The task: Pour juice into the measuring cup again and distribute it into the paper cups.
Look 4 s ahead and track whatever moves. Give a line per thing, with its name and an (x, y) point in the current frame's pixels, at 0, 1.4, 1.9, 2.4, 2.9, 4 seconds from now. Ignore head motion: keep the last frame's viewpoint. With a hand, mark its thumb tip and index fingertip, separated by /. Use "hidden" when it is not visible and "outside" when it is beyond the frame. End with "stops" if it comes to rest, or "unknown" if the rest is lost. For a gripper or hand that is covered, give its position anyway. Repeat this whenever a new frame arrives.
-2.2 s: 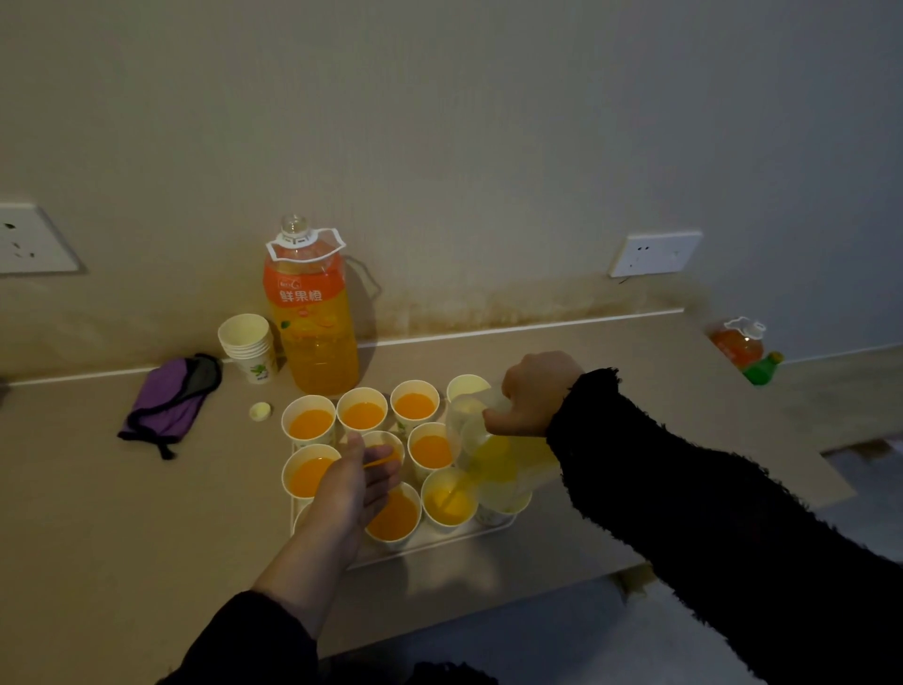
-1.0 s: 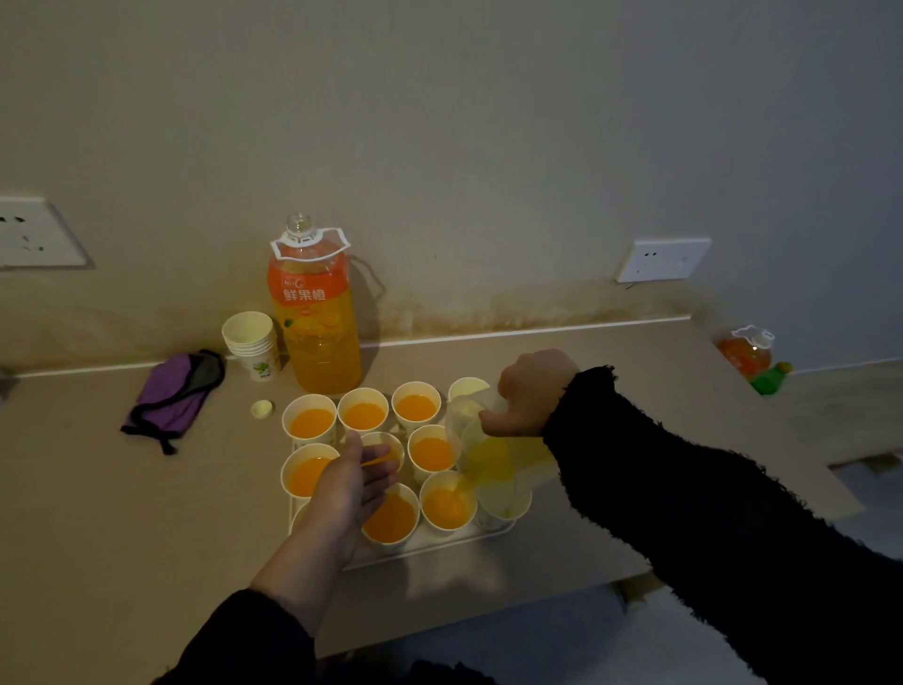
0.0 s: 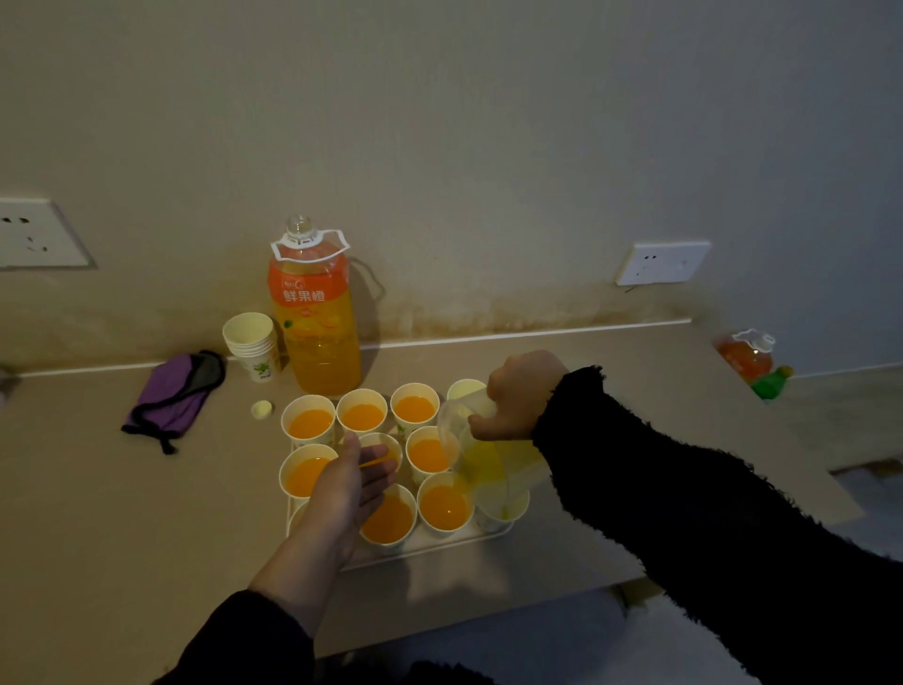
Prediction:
clear plastic measuring jug: (497, 449) (531, 382) (530, 352) (527, 349) (525, 350) (521, 361)
left hand: (354, 430)/(393, 451) (455, 452)/(417, 420) (488, 541)/(423, 475) (476, 543)/(429, 469) (477, 532)/(429, 464) (298, 390)/(332, 390)
right hand: (458, 411)/(513, 400) (543, 329)/(569, 348) (559, 299)/(586, 326) (558, 297)/(579, 323) (556, 299)/(565, 327) (516, 312)/(551, 338)

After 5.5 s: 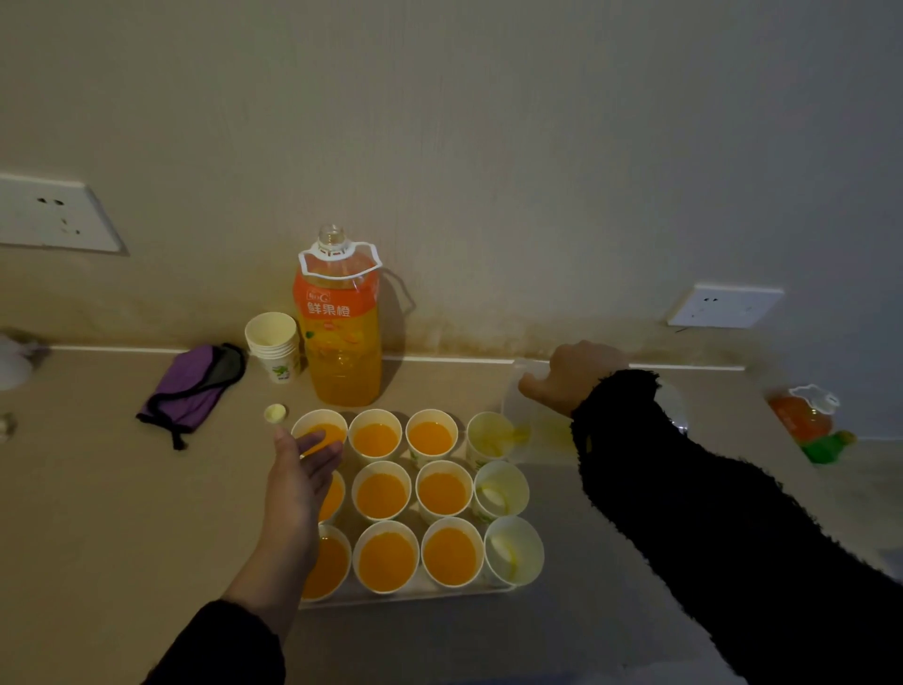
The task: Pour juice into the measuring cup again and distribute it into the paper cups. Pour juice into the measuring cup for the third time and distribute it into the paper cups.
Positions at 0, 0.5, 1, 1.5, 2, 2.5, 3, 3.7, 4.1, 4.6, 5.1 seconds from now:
clear plastic measuring jug: (567, 419) (561, 418) (560, 418) (560, 419) (557, 414) (561, 400) (562, 381) (500, 346) (486, 351) stops
left hand: (277, 426)/(329, 428) (279, 427)/(328, 430) (280, 425)/(331, 428) (280, 423)/(331, 428) (286, 418)/(337, 424) (290, 418)/(340, 423) (310, 357)/(360, 369) (282, 352)/(341, 361) (284, 358)/(337, 370) (277, 333)/(336, 348) (314, 317)/(299, 316)
right hand: (520, 368)/(568, 387) (515, 366)/(563, 381) (512, 368)/(560, 383) (511, 369)/(560, 385) (505, 368)/(552, 376) (490, 373)/(536, 374) (564, 329)/(608, 349) (536, 311)/(544, 345) (528, 318)/(522, 351) (534, 283)/(555, 289) (343, 222)/(364, 212)

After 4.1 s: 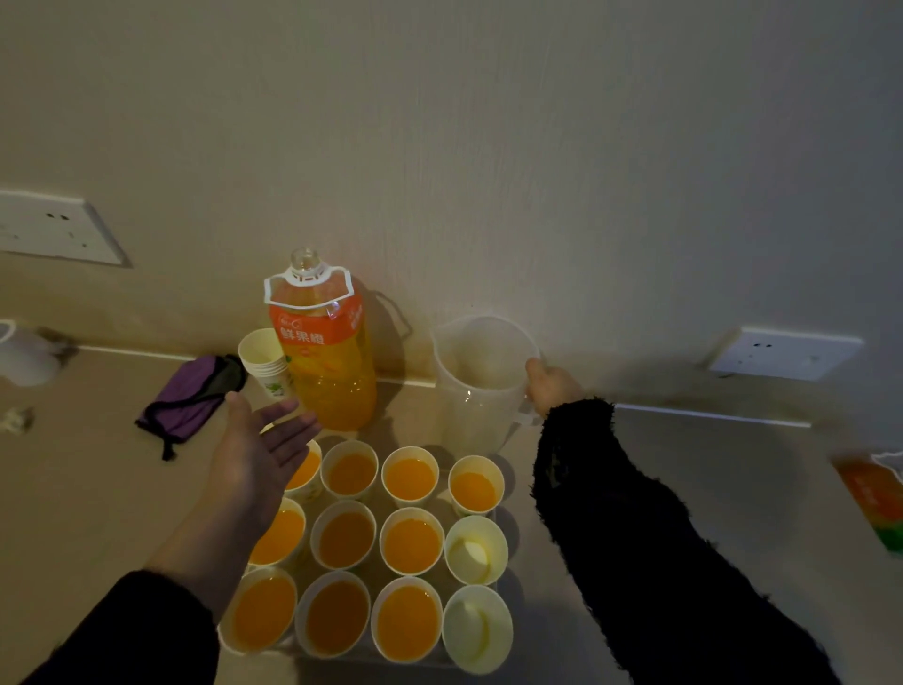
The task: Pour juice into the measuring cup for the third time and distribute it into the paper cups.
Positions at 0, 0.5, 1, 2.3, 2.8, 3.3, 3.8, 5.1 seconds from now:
large orange juice bottle: (326, 349) (326, 349) (326, 349) (308, 261) (356, 286) (371, 320) (355, 338) (347, 324)
left hand: (236, 390)/(302, 402) (232, 363)/(297, 381) (282, 344)/(274, 340) (320, 312)/(290, 255) (369, 318)/(329, 241) (367, 358)/(362, 268) (331, 365)/(354, 273) (324, 347)/(362, 264)
right hand: (528, 355)/(523, 389) (530, 319)/(560, 325) (308, 247)/(340, 235) (285, 67)/(279, 84) (383, 104)/(361, 122) (386, 312)/(443, 265) (394, 355)/(446, 315) (389, 360)/(429, 328)

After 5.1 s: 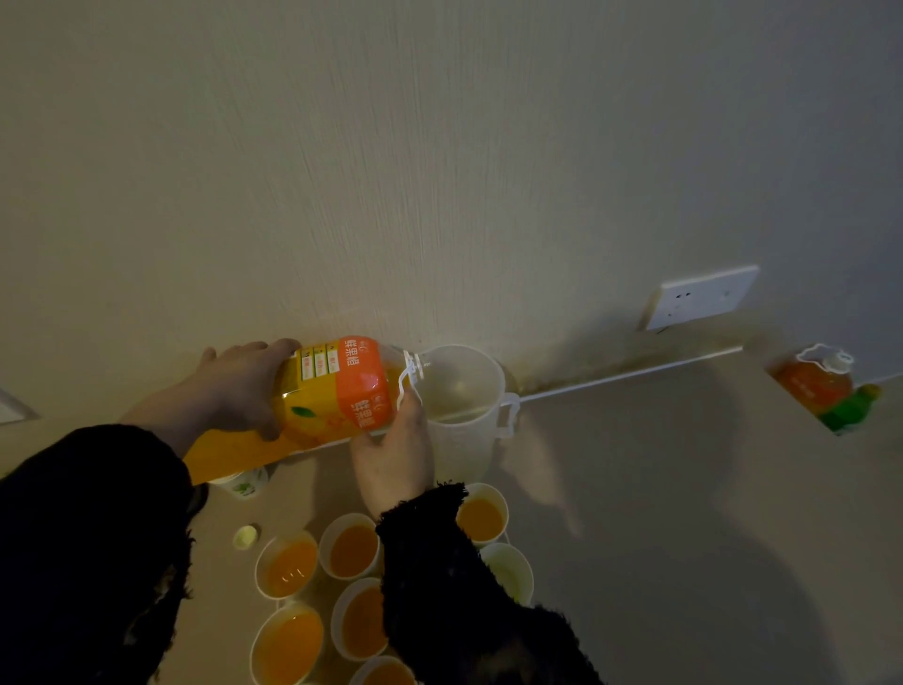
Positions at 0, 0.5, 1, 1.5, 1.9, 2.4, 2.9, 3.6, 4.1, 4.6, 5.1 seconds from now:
right hand: (356, 429)/(386, 382) (359, 425)/(391, 381) (356, 422)/(390, 384) (361, 424)/(392, 384) (362, 422)/(392, 385) (361, 423)/(392, 386) (363, 418)/(391, 385) (360, 420)/(388, 386) (362, 418)/(388, 386) (366, 418)/(392, 384) (369, 413)/(394, 384)

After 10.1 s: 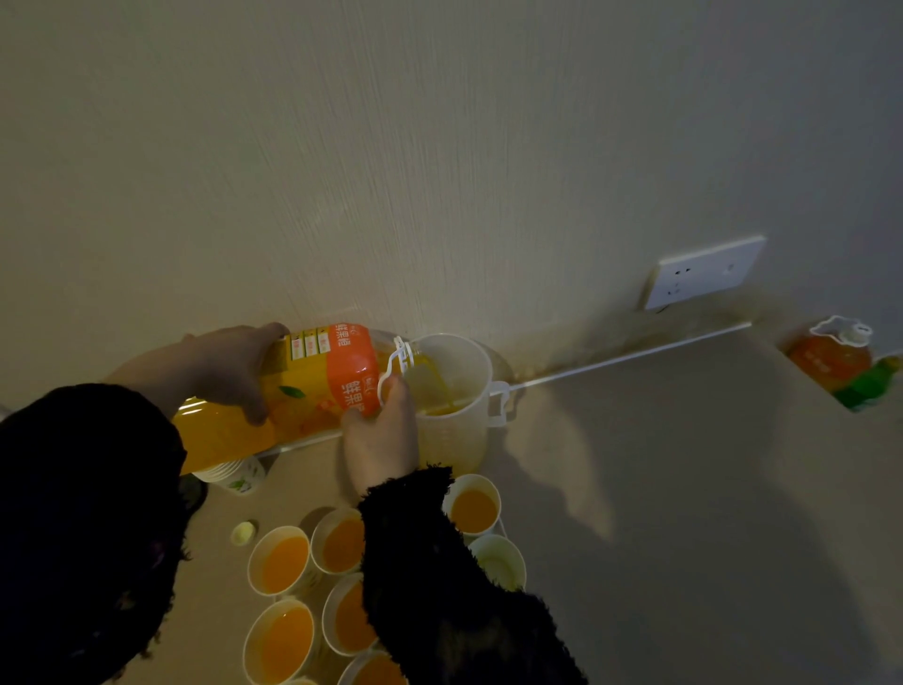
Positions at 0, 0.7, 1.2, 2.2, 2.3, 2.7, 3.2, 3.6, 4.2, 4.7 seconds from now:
left hand: (266, 426)/(284, 331) (263, 426)/(283, 334) (262, 425)/(282, 332) (256, 422)/(278, 332) (256, 421)/(279, 332) (255, 422)/(277, 330) (253, 424)/(274, 331) (249, 421)/(274, 331) (245, 424)/(269, 333) (242, 425)/(268, 333)

